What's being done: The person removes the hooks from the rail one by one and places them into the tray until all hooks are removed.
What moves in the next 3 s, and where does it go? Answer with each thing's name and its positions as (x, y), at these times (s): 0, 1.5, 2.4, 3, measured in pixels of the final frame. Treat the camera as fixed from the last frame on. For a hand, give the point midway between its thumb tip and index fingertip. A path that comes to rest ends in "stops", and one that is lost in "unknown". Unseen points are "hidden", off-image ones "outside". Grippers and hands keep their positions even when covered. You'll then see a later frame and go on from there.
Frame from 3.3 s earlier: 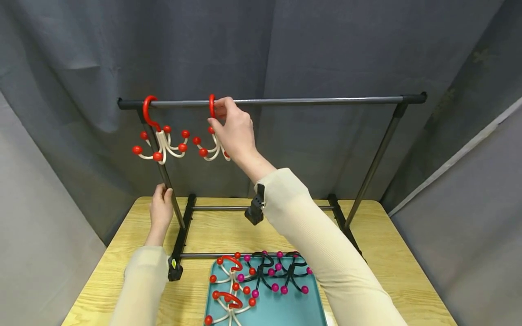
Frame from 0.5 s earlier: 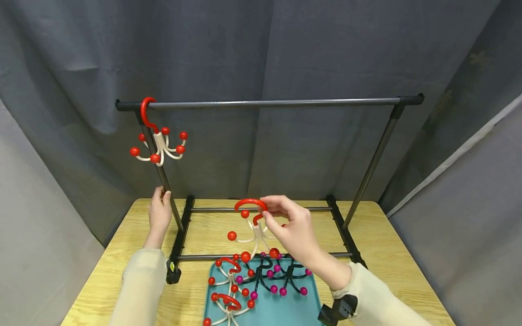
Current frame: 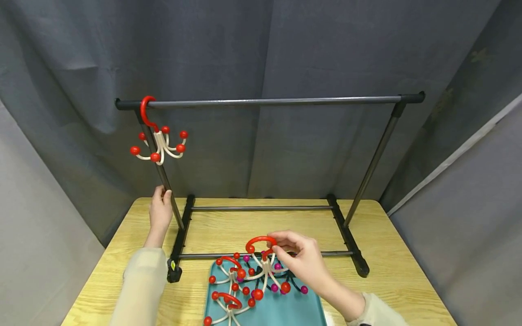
red and white multi-prong hook: (265, 264) (266, 311) stops
right hand: (277, 239) (278, 291) (264, 262) (224, 199)

